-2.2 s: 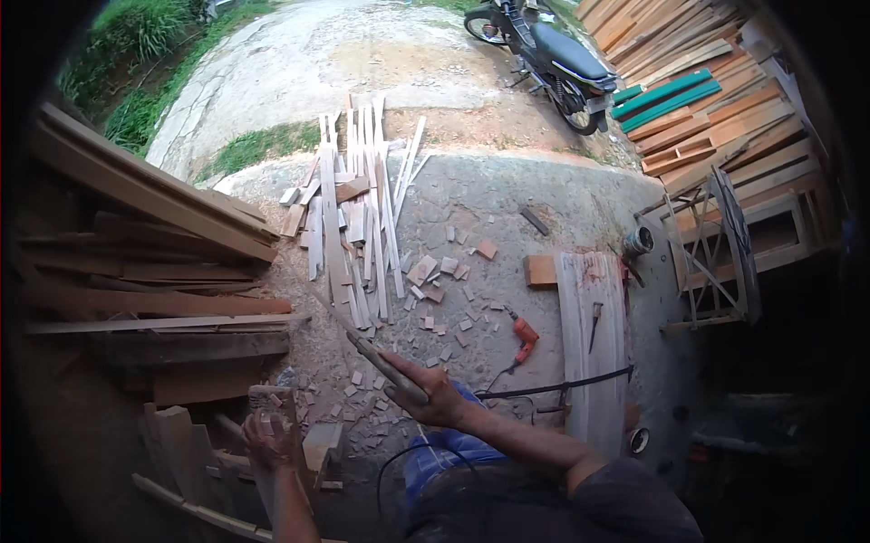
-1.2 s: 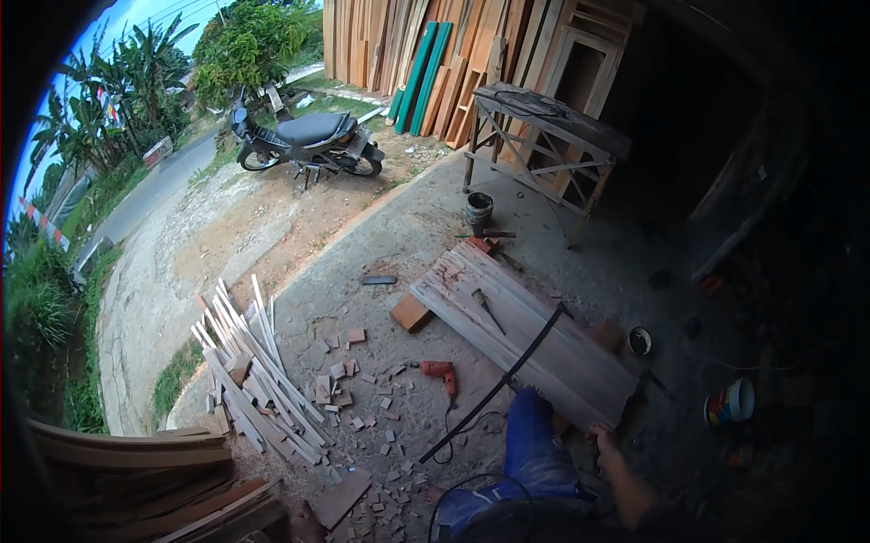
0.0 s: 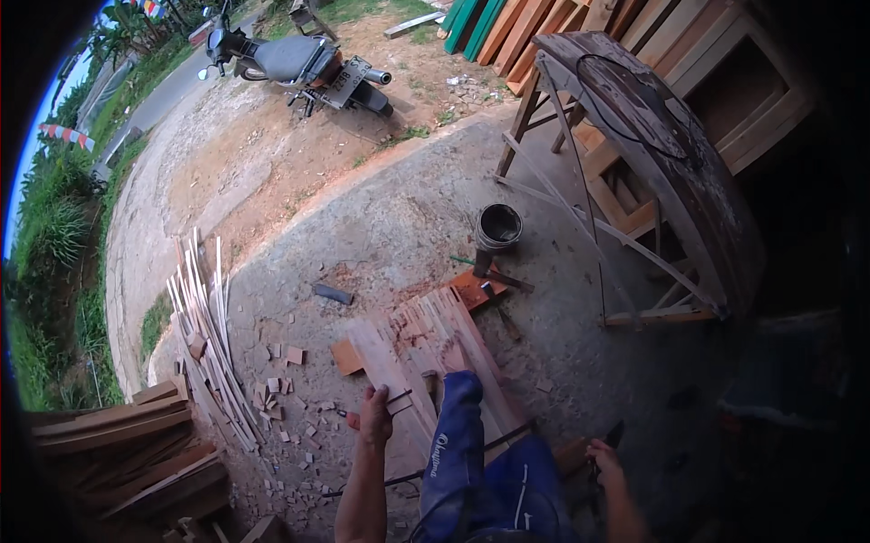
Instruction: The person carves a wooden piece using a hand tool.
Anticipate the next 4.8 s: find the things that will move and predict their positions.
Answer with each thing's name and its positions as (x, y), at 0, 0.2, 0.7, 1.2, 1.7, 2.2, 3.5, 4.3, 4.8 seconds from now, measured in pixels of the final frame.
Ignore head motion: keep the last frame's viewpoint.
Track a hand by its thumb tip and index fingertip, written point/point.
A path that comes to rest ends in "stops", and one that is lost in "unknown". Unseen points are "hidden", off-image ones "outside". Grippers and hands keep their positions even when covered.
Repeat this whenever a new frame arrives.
wooden piece with tenon ends: (378, 361) (389, 307) (412, 273) (401, 239) (429, 270) (434, 286) (439, 273) (436, 278) (423, 295)
hatchet with wooden handle: (500, 276) (500, 276) (500, 276) (500, 276) (497, 269) (488, 267) (477, 280) (490, 279) (507, 258)
hand saw: (609, 443) (616, 425) (619, 390) hidden hidden hidden hidden hidden (596, 342)
left hand: (383, 386)/(382, 380) (387, 334)/(388, 331) (405, 291)/(405, 288) (412, 265)/(401, 251) (434, 269)/(420, 258) (444, 291)/(432, 282) (451, 283)/(439, 268) (453, 290)/(438, 277) (427, 297)/(421, 293)
right hand: (592, 444)/(595, 436) (586, 422)/(588, 415) (575, 370)/(577, 366) (559, 316)/(559, 311) (498, 262)/(500, 255) (503, 280)/(499, 269) (484, 288)/(484, 277) (496, 287)/(494, 274) (507, 270)/(509, 256)

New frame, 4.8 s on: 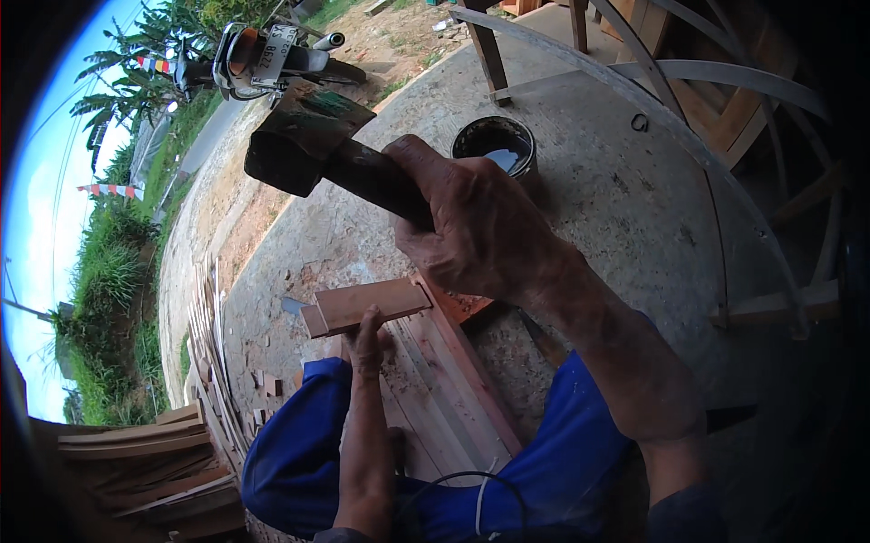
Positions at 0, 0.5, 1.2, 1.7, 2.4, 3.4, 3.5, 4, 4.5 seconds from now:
wooden piece with tenon ends: (367, 304) (387, 289) (407, 283) (398, 272) hidden hidden (403, 285) (418, 291) (384, 281)
hatchet with wooden handle: (360, 170) (347, 191) (297, 327) (245, 334) (292, 339) (306, 321) (291, 315) (386, 282) (444, 193)
left hand: (372, 306)/(367, 301) (405, 297)/(389, 285) (428, 277)/(417, 266) (420, 271)/(402, 257) (431, 276)/(425, 261) (423, 281)/(412, 268) (425, 280)/(413, 268) (439, 315)/(430, 311) (450, 304)/(451, 294)
right hand: (408, 213)/(397, 170) (399, 225)/(387, 184) (414, 286)/(402, 260) (412, 277)/(393, 252) (438, 282)/(423, 261) (412, 292)/(403, 267) (404, 291)/(397, 263) (445, 286)/(432, 259) (471, 230)/(467, 197)

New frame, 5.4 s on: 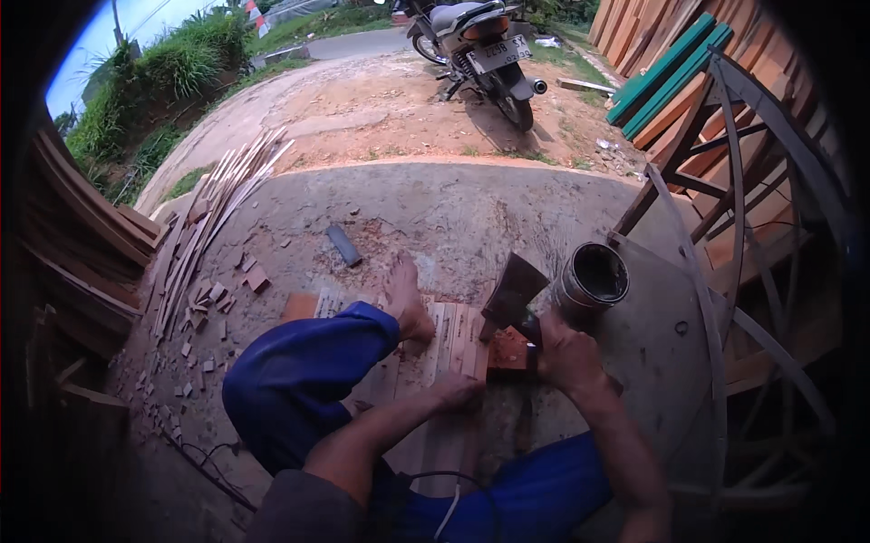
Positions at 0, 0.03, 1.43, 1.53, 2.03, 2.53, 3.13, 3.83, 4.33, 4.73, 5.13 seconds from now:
wooden piece with tenon ends: (466, 349) (466, 347) (453, 275) (460, 290) (455, 287) (438, 287) (421, 295) (420, 299) (411, 301) (487, 304) (475, 304)
hatchet with wooden handle: (530, 323) (528, 323) (524, 319) (511, 342) (497, 325) (518, 280) (475, 273) (583, 405) (556, 436) (557, 434) (566, 429)
left hand: (467, 395)/(469, 391) (470, 394)/(473, 390) (481, 311)/(474, 295) (474, 311)/(468, 296) (457, 316)/(455, 305) (450, 293)/(447, 273) (483, 308)/(476, 277) (458, 320)/(444, 307) (450, 328)/(437, 310) (490, 275)/(479, 239) (463, 246)/(482, 250)
right hand: (536, 344)/(543, 327) (538, 344)/(545, 327) (525, 324)/(532, 316) (517, 329)/(519, 323) (507, 339)/(506, 321) (514, 296)/(523, 276) (493, 287)/(496, 273) (576, 413)/(583, 411) (544, 440)/(555, 435) (545, 444)/(560, 439) (585, 429)/(594, 420)

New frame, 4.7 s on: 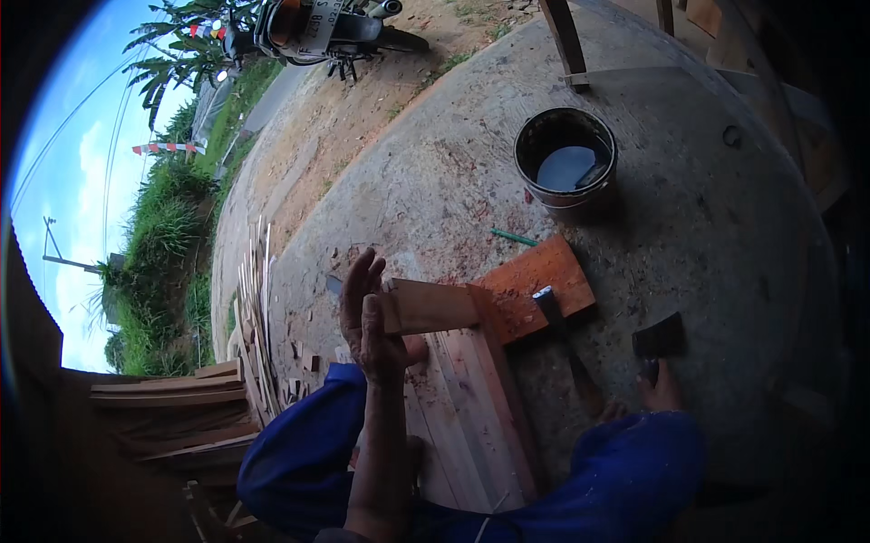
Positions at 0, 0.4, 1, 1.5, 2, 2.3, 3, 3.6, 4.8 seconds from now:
wooden piece with tenon ends: (428, 307) (423, 309) (423, 306) (433, 305) (422, 312) (422, 312) (430, 299) (449, 293) (438, 296)
hatchet with wooden handle: (655, 360) (657, 359) (671, 351) (681, 341) (595, 307) (563, 340) (545, 345) (544, 357) (532, 366)
left hand: (367, 304)/(358, 256) (363, 264)/(396, 243) (404, 240)/(436, 264) (413, 238)/(444, 263) (376, 249)/(370, 253) (358, 241)/(396, 234) (404, 225)/(441, 245) (426, 238)/(459, 263) (423, 254)/(457, 277)
right hand: (642, 381)/(662, 362) (674, 360)/(685, 338) (655, 367)/(679, 351) (657, 347)/(675, 334) (566, 293)/(575, 292) (537, 355)/(545, 331) (522, 368)/(531, 328) (530, 379)/(535, 357) (520, 378)/(539, 366)

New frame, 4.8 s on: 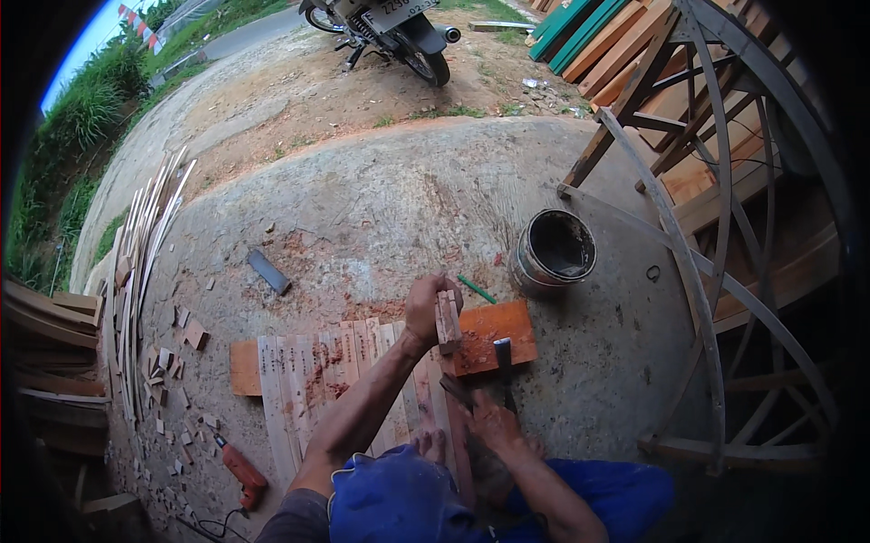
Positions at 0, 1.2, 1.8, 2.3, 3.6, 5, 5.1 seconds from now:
wooden piece with tenon ends: (449, 322) (459, 361) (338, 267) (225, 467) hidden hidden hidden
hatchet with wooden handle: (466, 400) (481, 399) (552, 371) hidden (579, 409) stops
wide chisel with tan handle: (506, 371) (506, 371) (506, 371) hidden (502, 372) (525, 356) (525, 356)
narrow chisel with mushroomed handle: hidden hidden hidden (345, 484) hidden (439, 177) (468, 177)
left hand: (447, 280)/(460, 309) (454, 311)/(464, 343) (314, 195)/(346, 234) (273, 446)/(271, 451) (446, 455)/(440, 427) (486, 196)/(485, 127) (514, 199)/(524, 120)
right hand: (463, 408)/(478, 400) (467, 412)/(478, 403) (544, 363)/(546, 375) (555, 335)/(563, 322) (499, 390)/(511, 383) (522, 279)/(526, 270) (513, 279)/(516, 268)

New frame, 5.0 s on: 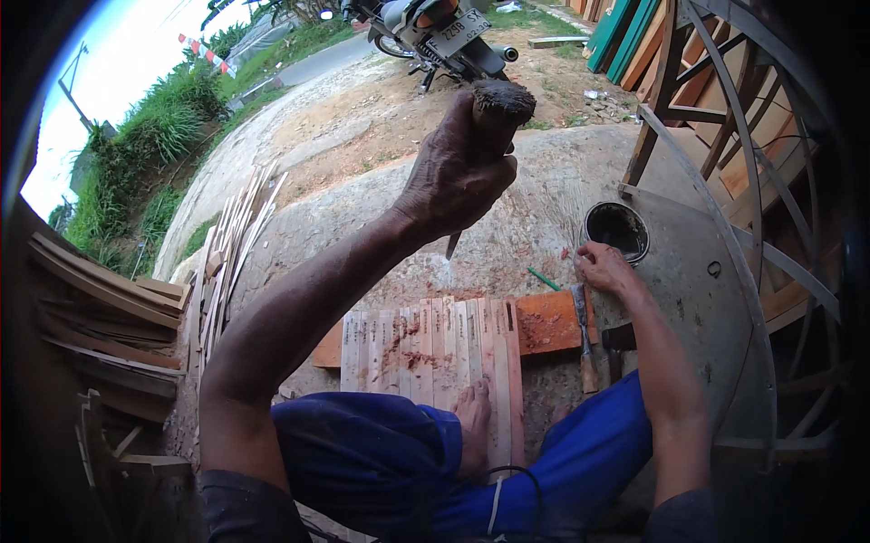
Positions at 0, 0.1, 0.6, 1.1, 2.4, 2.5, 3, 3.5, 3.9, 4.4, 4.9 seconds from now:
hatchet with wooden handle: (617, 350) (617, 350) (617, 350) (617, 350) (706, 277) (693, 274) (593, 297) (590, 295) (590, 295) (589, 294) (566, 295)
narrow chisel with mushroomed handle: (484, 156) (499, 151) (445, 122) (464, 267) (482, 260) (493, 266) (487, 282) (486, 284) (490, 286) (492, 285) (501, 289)
left hand: (510, 160)/(502, 114) (521, 154)/(517, 103) (466, 162)/(457, 79) (489, 248)/(472, 234) (506, 263)/(497, 250) (511, 269)/(501, 253) (515, 269)/(499, 265) (511, 269)/(497, 273) (513, 276)/(500, 278) (517, 278)/(505, 278) (518, 284)/(508, 284)
right hand: (579, 262)/(583, 255) (568, 259)/(572, 251) (549, 292)/(537, 276) (621, 430)/(628, 424) (709, 306)/(711, 292) (693, 296)/(697, 274) (589, 317)/(590, 300) (583, 314)/(586, 299) (581, 315)/(584, 301) (581, 314)/(583, 300) (559, 325)/(570, 286)

